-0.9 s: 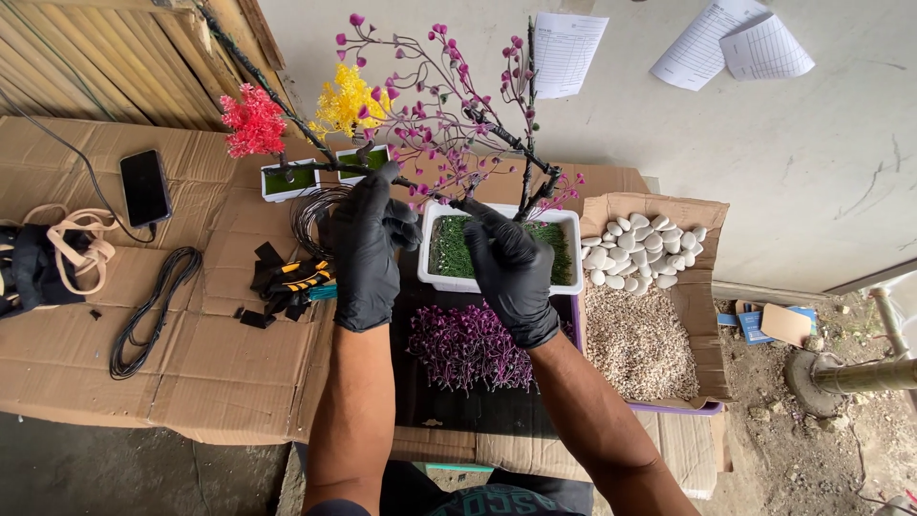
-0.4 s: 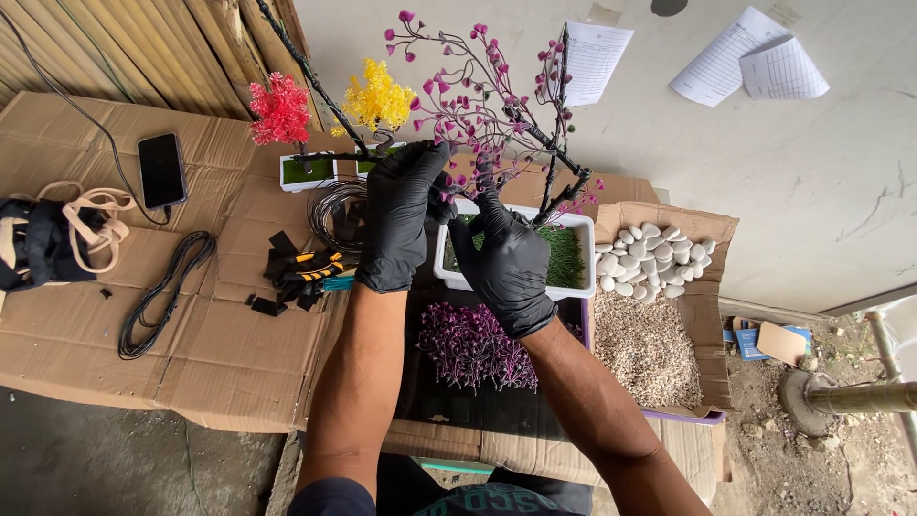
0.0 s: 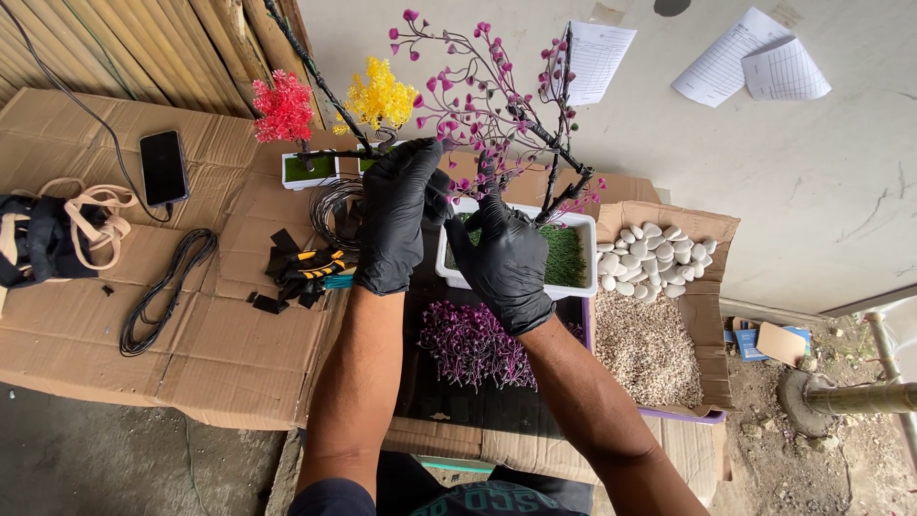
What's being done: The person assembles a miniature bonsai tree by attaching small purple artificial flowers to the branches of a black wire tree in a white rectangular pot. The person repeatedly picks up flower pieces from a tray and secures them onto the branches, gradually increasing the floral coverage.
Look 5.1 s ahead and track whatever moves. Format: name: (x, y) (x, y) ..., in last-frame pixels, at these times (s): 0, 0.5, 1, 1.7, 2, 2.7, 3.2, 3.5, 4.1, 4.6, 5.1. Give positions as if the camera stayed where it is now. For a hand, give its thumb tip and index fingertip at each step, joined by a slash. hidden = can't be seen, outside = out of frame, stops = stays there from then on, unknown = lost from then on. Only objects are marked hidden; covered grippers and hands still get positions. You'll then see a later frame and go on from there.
purple artificial flower sprig: (467, 166) (468, 168) (479, 178) (474, 179) (482, 179) (481, 178) (482, 180) (487, 180) (487, 181) (492, 179) (498, 180)
left hand: (448, 143)/(449, 169) (428, 152)/(436, 157) (490, 210)/(486, 198) (490, 202)/(488, 189) (495, 200)/(490, 193) (494, 199)/(496, 192) (492, 203)/(497, 196) (495, 203)/(500, 196) (493, 201)/(491, 195) (490, 203)/(493, 195) (495, 219)/(495, 205)
right hand: (450, 217)/(471, 224) (459, 249)/(485, 201) (522, 404)/(524, 371) (550, 419)/(546, 397) (541, 418)/(537, 397) stops

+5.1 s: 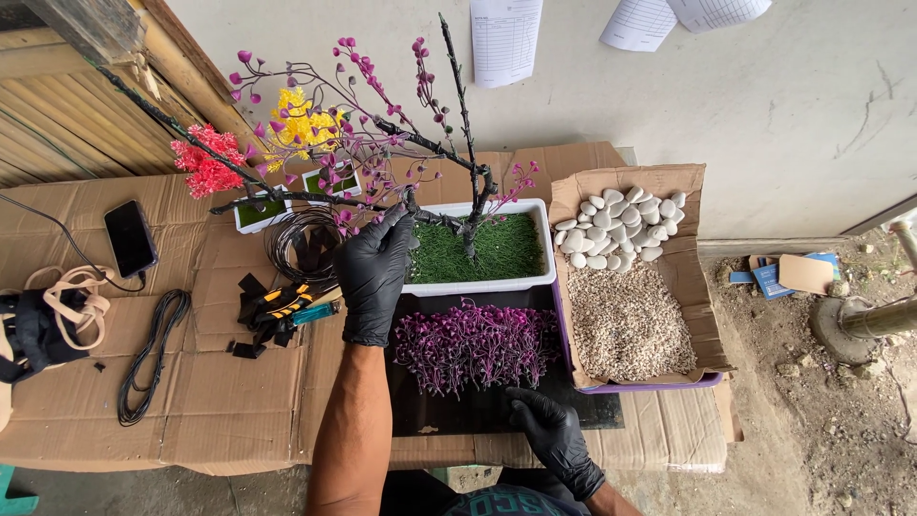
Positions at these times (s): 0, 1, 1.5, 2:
left hand: (408, 222)/(406, 208) (410, 301)/(404, 279) (396, 252)/(384, 218) (396, 259)/(386, 228)
right hand: (516, 405)/(509, 392) (464, 295)/(457, 270) (428, 214)/(412, 187) (429, 232)/(416, 210)

